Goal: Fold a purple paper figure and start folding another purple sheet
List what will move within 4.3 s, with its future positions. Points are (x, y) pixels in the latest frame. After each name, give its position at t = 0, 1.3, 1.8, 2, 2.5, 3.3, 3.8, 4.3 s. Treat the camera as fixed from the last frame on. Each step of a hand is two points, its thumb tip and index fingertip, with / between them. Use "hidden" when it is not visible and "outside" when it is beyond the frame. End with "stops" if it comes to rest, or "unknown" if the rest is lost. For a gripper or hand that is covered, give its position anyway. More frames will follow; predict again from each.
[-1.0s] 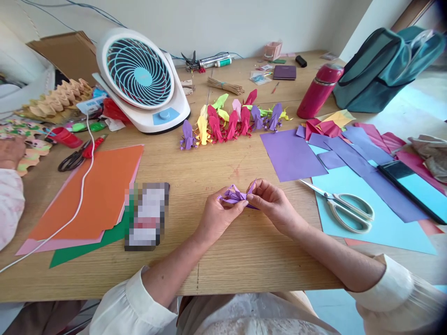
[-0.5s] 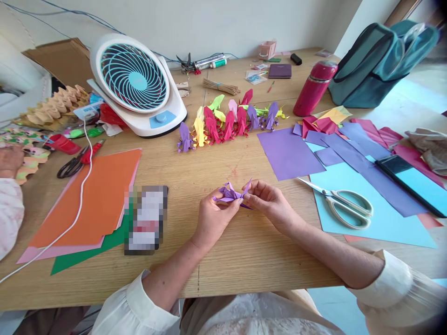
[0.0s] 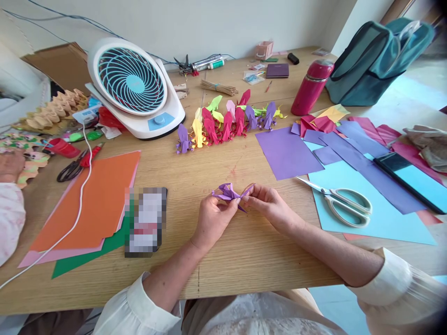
purple origami frog: (230, 194) (230, 192) (228, 193) (229, 193) (230, 192) (235, 195) (247, 186) (247, 189)
left hand: (239, 199)/(240, 201) (239, 199)/(238, 201) (237, 200)/(235, 203) (237, 201)/(236, 204) (238, 200)/(237, 201) (243, 205)/(240, 211) (236, 198)/(241, 192) (235, 202)/(242, 201)
right hand: (241, 196)/(246, 201) (241, 197)/(244, 201) (241, 198)/(243, 199) (241, 198)/(245, 200) (248, 190)/(244, 202) (242, 199)/(243, 200) (249, 188)/(251, 192) (248, 192)/(249, 195)

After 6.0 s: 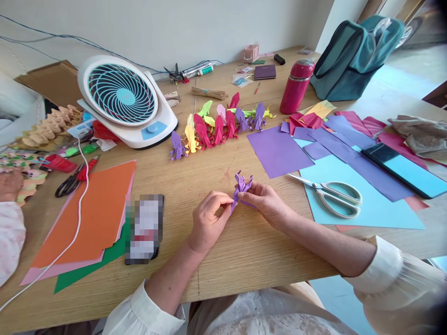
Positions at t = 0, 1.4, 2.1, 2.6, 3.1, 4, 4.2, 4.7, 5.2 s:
left hand: (232, 204)/(234, 205) (233, 197)/(227, 192) (233, 198)/(233, 200) (232, 198)/(234, 202) (233, 197)/(235, 208) (229, 196)/(226, 205) (231, 196)/(229, 205) (221, 192)/(224, 196) (236, 204)/(230, 207)
right hand: (237, 194)/(238, 192) (233, 200)/(236, 194) (233, 201)/(235, 195) (234, 197)/(238, 193) (239, 202)/(240, 200) (237, 201)/(233, 181) (236, 196)/(235, 194) (238, 194)/(239, 200) (237, 201)/(236, 194)

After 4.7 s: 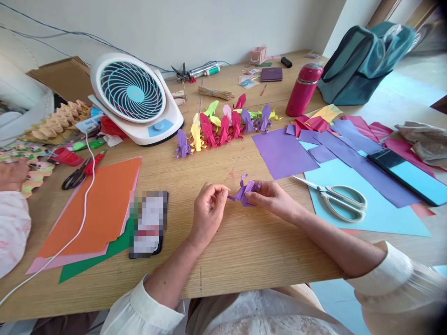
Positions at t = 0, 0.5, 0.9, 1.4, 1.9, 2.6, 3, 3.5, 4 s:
purple origami frog: (245, 193) (242, 195) (222, 183) (228, 196) (233, 199) (226, 196) stops
left hand: (227, 191)/(229, 195) (240, 203)/(234, 206) (225, 188)/(221, 192) (241, 201)/(241, 202) (240, 201)/(240, 206) (239, 200)/(239, 202) stops
right hand: (244, 193)/(244, 199) (242, 200)/(241, 193) (247, 185)/(248, 193) (240, 197)/(246, 202) (239, 199)/(244, 200) (240, 196)/(245, 199) (240, 196)/(245, 200) (241, 200)/(245, 203) (244, 200)/(247, 204)

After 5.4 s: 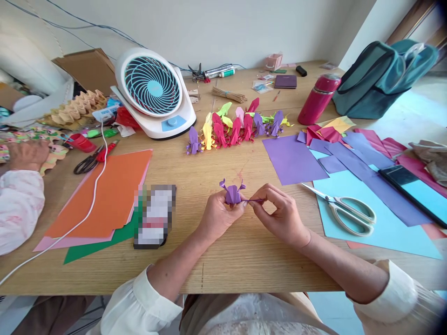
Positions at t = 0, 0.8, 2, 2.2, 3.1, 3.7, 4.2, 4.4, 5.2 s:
purple origami frog: (233, 194) (228, 191) (226, 192) (227, 193) (217, 187) (222, 191) (222, 192) stops
left hand: (245, 203)/(245, 205) (244, 199)/(244, 199) (244, 197)/(242, 203) (244, 197)/(243, 204) (235, 189)/(233, 194) (239, 191)/(238, 197) (240, 193)/(240, 199) (243, 195)/(243, 202) (244, 196)/(241, 201)
right hand: (255, 202)/(255, 207) (251, 207)/(247, 211) (246, 206)/(248, 208) (246, 204)/(248, 208) (245, 204)/(250, 210) (240, 211)/(245, 213) (249, 199)/(250, 201) (246, 203)/(248, 206) (251, 202)/(249, 206)

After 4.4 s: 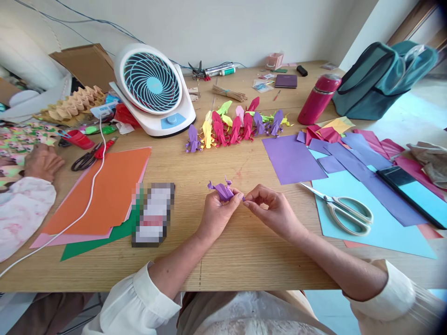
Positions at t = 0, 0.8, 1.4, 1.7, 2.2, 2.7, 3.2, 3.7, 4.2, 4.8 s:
purple origami frog: (223, 192) (224, 189) (225, 193) (225, 193) (226, 195) (231, 188) (232, 186) (230, 191) stops
right hand: (245, 202)/(247, 205) (249, 201)/(248, 205) (242, 201)/(243, 204) (243, 201)/(245, 204) (246, 201)/(253, 209) (248, 197)/(256, 204) (249, 194)/(252, 200) (246, 199)/(252, 205) stops

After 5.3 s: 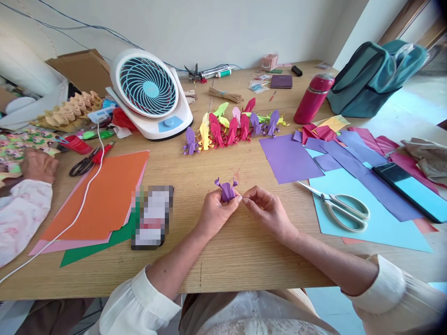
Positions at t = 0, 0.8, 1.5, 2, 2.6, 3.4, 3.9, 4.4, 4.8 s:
purple origami frog: (228, 191) (228, 190) (228, 190) (225, 189) (231, 184) (249, 189) (247, 191) (248, 189) (251, 188)
left hand: (240, 197)/(239, 199) (243, 196)/(239, 201) (243, 197)/(240, 201) (241, 194)/(239, 198) (235, 189)/(238, 189) (246, 202)/(246, 209) (243, 203)/(244, 205) (241, 200)/(242, 204) (240, 199)/(240, 200)
right hand: (242, 200)/(245, 204) (243, 200)/(247, 201) (244, 200)/(246, 202) (241, 201)/(248, 206) (256, 183)/(250, 188) (248, 191)/(251, 197) (242, 198)/(247, 196) stops

